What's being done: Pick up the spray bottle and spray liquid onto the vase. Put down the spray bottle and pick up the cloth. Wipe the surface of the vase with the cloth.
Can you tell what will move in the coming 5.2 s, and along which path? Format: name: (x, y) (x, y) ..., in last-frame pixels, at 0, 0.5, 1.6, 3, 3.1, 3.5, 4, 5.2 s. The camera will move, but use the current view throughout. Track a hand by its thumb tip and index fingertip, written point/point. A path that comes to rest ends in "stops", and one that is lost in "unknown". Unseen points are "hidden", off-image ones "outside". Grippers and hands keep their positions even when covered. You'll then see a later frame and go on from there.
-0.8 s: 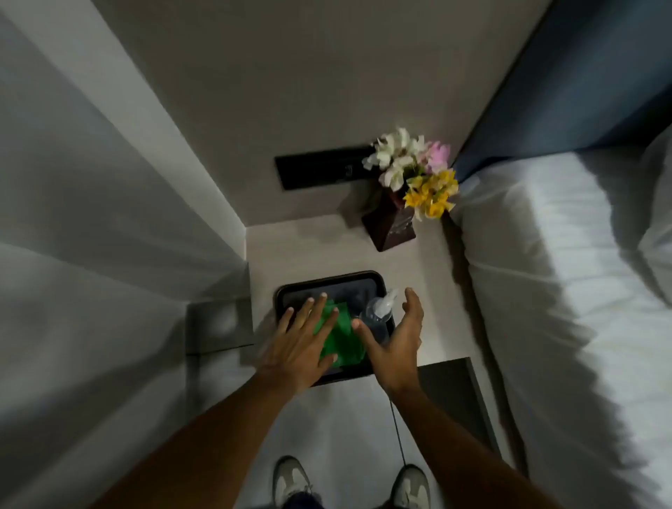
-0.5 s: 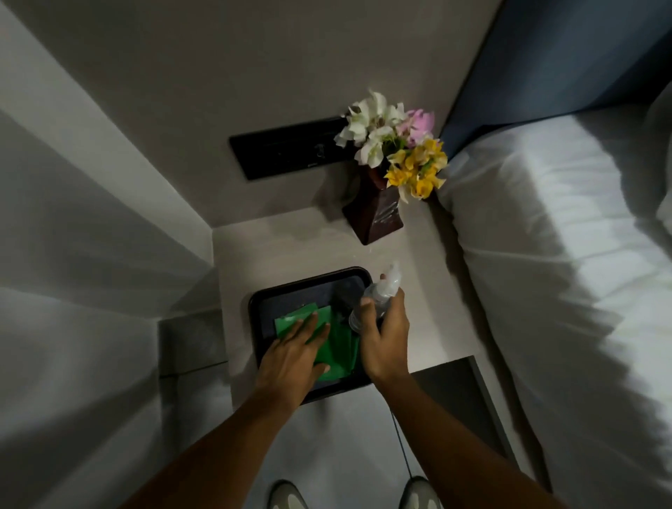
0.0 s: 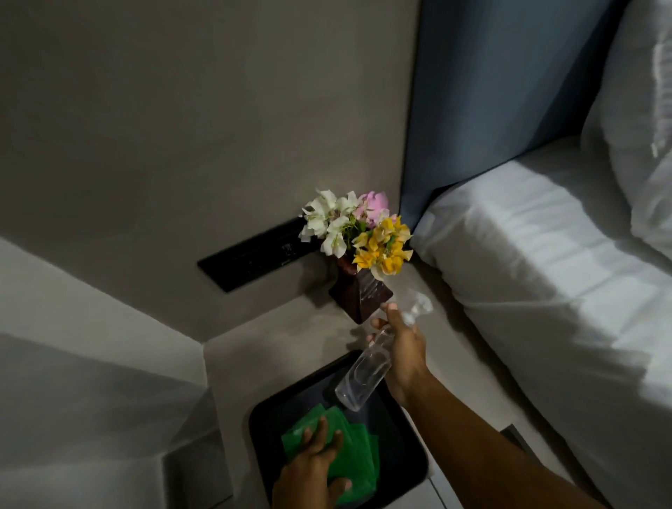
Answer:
clear spray bottle: (377, 359) (349, 354) (257, 344) (267, 341) stops
green cloth: (334, 451) (334, 451) (334, 451) (301, 431) (331, 472) (392, 392) (396, 306) (374, 292)
left hand: (351, 469)/(344, 413) (354, 465)/(345, 409) (348, 476)/(339, 423) (339, 445)/(363, 382) (352, 411)/(382, 359) (369, 313)/(394, 272) (374, 287)/(394, 238) (381, 331)/(403, 251)
right hand: (391, 307)/(379, 313) (362, 306)/(350, 316) (246, 355)/(248, 330) (364, 489)/(353, 474) (361, 469)/(339, 450) (393, 404)/(398, 380) (398, 311)/(417, 305) (364, 308)/(387, 283)

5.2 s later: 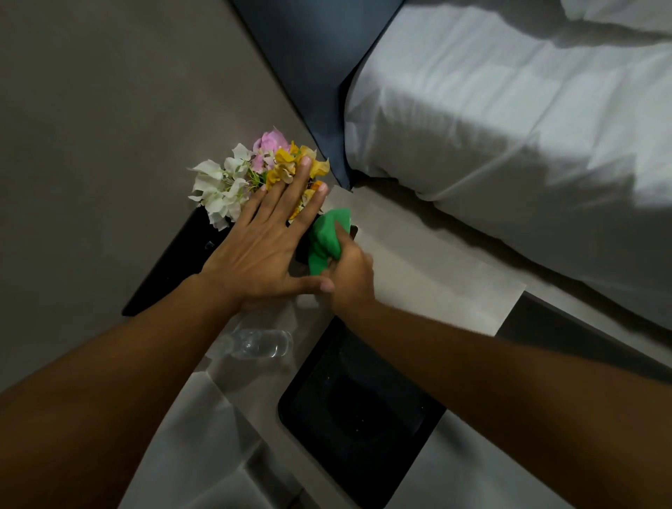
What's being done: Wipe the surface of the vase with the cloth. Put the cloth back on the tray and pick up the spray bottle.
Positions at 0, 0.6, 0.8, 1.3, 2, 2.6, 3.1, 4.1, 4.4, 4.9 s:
green cloth: (329, 239) (320, 262) (345, 246) (331, 265) (328, 272) (323, 265) (335, 266) (340, 417) (339, 413) (344, 411)
left hand: (338, 282)/(323, 183) (340, 284)/(324, 177) (342, 281)/(322, 176) (339, 277)/(319, 175) (337, 262)/(314, 169) (341, 269)/(315, 175) (340, 258)/(313, 174) (368, 491)/(321, 438) (367, 474)/(339, 442) (374, 463)/(341, 427)
right hand: (325, 262)/(339, 223) (320, 285)/(328, 256) (329, 249)/(348, 233) (329, 286)/(334, 247) (320, 291)/(320, 269) (317, 287)/(326, 268) (365, 293)/(346, 248) (387, 461)/(347, 418) (374, 475)/(344, 420) (253, 378)/(255, 320)

